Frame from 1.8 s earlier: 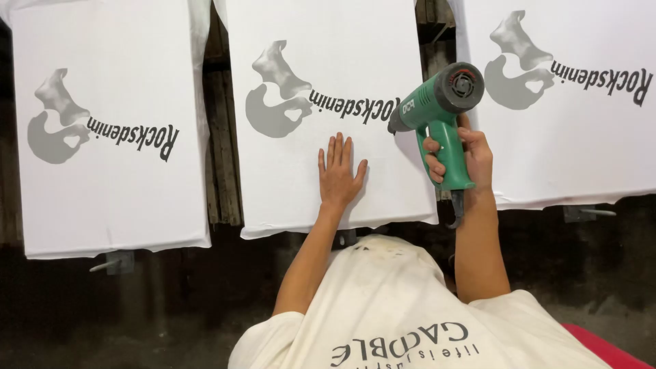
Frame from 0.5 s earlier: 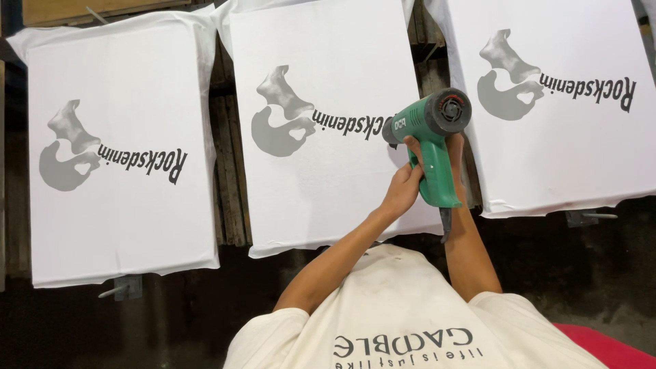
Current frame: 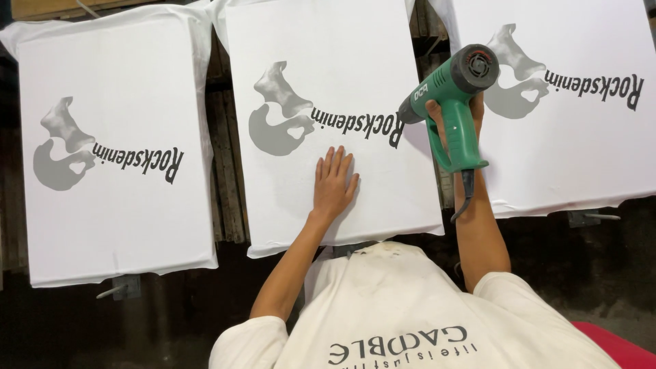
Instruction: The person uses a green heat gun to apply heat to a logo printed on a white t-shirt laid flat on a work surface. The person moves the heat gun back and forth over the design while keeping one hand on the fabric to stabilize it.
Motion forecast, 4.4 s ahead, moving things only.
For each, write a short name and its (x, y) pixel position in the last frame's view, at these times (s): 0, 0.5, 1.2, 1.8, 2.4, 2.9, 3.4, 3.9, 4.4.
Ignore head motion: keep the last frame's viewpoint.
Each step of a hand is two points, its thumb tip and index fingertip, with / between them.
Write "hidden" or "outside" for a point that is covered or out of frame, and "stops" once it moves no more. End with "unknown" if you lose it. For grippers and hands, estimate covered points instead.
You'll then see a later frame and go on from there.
green heat gun: (451, 96) (445, 82) (445, 80) (456, 99) (455, 111) (453, 88) (459, 106) (449, 129) (447, 103)
right hand: (423, 98)/(459, 69) (417, 84)/(455, 55) (414, 84)/(452, 57) (428, 97)/(464, 72) (437, 125)/(474, 84) (428, 94)/(477, 63) (435, 105)/(471, 77) (465, 127)/(464, 107) (426, 105)/(462, 85)

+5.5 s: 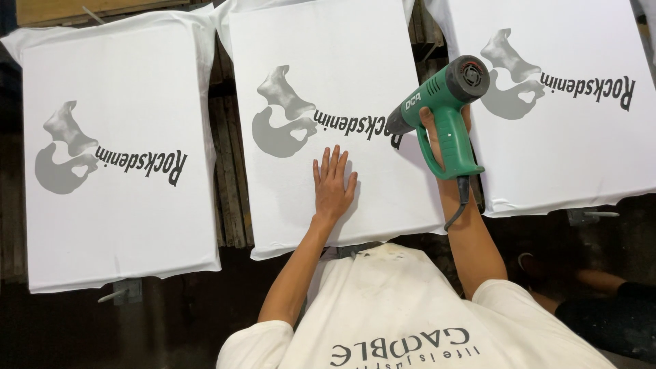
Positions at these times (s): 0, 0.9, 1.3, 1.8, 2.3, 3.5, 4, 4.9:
green heat gun: (444, 105) (437, 88) (426, 94) (420, 109) (423, 94) (405, 109) (412, 90) (407, 115)
left hand: (355, 173)/(346, 152) (355, 172)/(346, 152) (355, 172)/(346, 152) (354, 173)/(346, 152) (354, 172)/(346, 152) (346, 171)/(338, 151) (330, 170)/(318, 148) (329, 170)/(319, 149)
right hand: (419, 104)/(448, 82) (410, 86)/(449, 63) (400, 96)/(438, 68) (400, 116)/(433, 81) (407, 100)/(435, 66) (390, 119)/(416, 86) (389, 90)/(428, 63) (386, 118)/(423, 88)

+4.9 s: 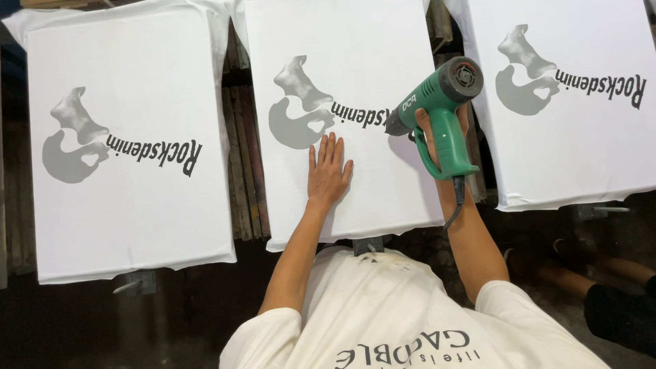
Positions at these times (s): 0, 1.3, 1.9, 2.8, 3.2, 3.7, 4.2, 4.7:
green heat gun: (439, 107) (428, 91) (421, 80) (410, 99) (417, 89) (402, 75) (396, 89) (385, 78)
right hand: (416, 109)/(457, 80) (408, 100)/(438, 74) (405, 94)/(438, 62) (389, 101)/(417, 73) (393, 87)/(427, 57) (378, 77)/(405, 49) (375, 88)/(400, 56) (364, 80)/(390, 46)

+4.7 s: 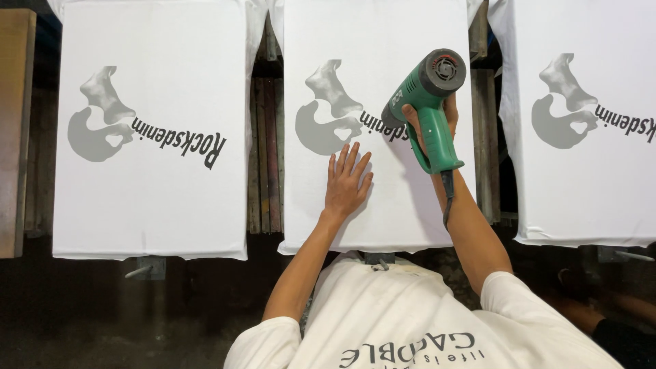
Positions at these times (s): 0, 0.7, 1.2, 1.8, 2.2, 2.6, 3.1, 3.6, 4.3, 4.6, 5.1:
green heat gun: (426, 99) (410, 88) (411, 80) (413, 81) (417, 88) (420, 88) (421, 101) (422, 99) (432, 94) (437, 106) (428, 104)
right hand: (403, 99)/(436, 69) (388, 93)/(418, 58) (389, 83)/(417, 51) (389, 85)/(416, 54) (399, 92)/(419, 68) (395, 86)/(420, 62) (401, 103)/(422, 76) (400, 102)/(422, 74) (409, 86)/(431, 72) (420, 111)/(444, 87) (411, 108)/(436, 82)

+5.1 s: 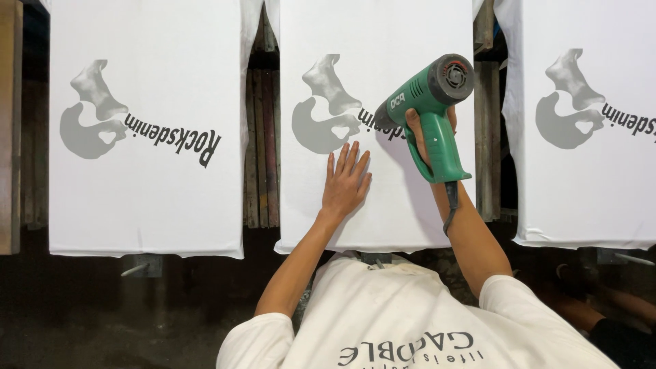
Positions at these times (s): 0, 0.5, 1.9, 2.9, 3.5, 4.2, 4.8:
green heat gun: (428, 107) (438, 100) (466, 129) (481, 136) (494, 150) (510, 118) (520, 150)
left hand: (369, 173)/(369, 153) (370, 174)/(369, 152) (375, 180)/(372, 154) (381, 184)/(373, 155) (381, 184)/(370, 157) (404, 166)/(401, 141) (403, 165)/(399, 141)
right hand: (410, 110)/(437, 83) (421, 102)/(451, 77) (447, 134)/(480, 113) (463, 137)/(497, 118) (470, 145)/(513, 119) (490, 117)/(533, 106) (497, 154)/(547, 149)

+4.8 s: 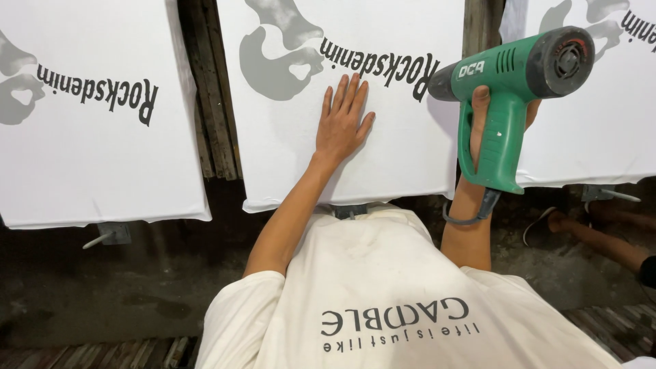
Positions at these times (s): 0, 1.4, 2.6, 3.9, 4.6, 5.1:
green heat gun: (506, 90) (524, 56) (415, 259) (287, 298) (322, 258) (294, 273)
left hand: (371, 112)/(365, 82) (367, 115)/(363, 90) (298, 202)/(291, 180) (138, 210)/(128, 192) (146, 184)/(124, 160) (143, 185)/(121, 162)
right hand: (479, 96)/(539, 88) (497, 57)/(565, 58) (397, 249)/(420, 238) (283, 301)/(305, 270) (335, 255)/(320, 218) (278, 269)/(307, 239)

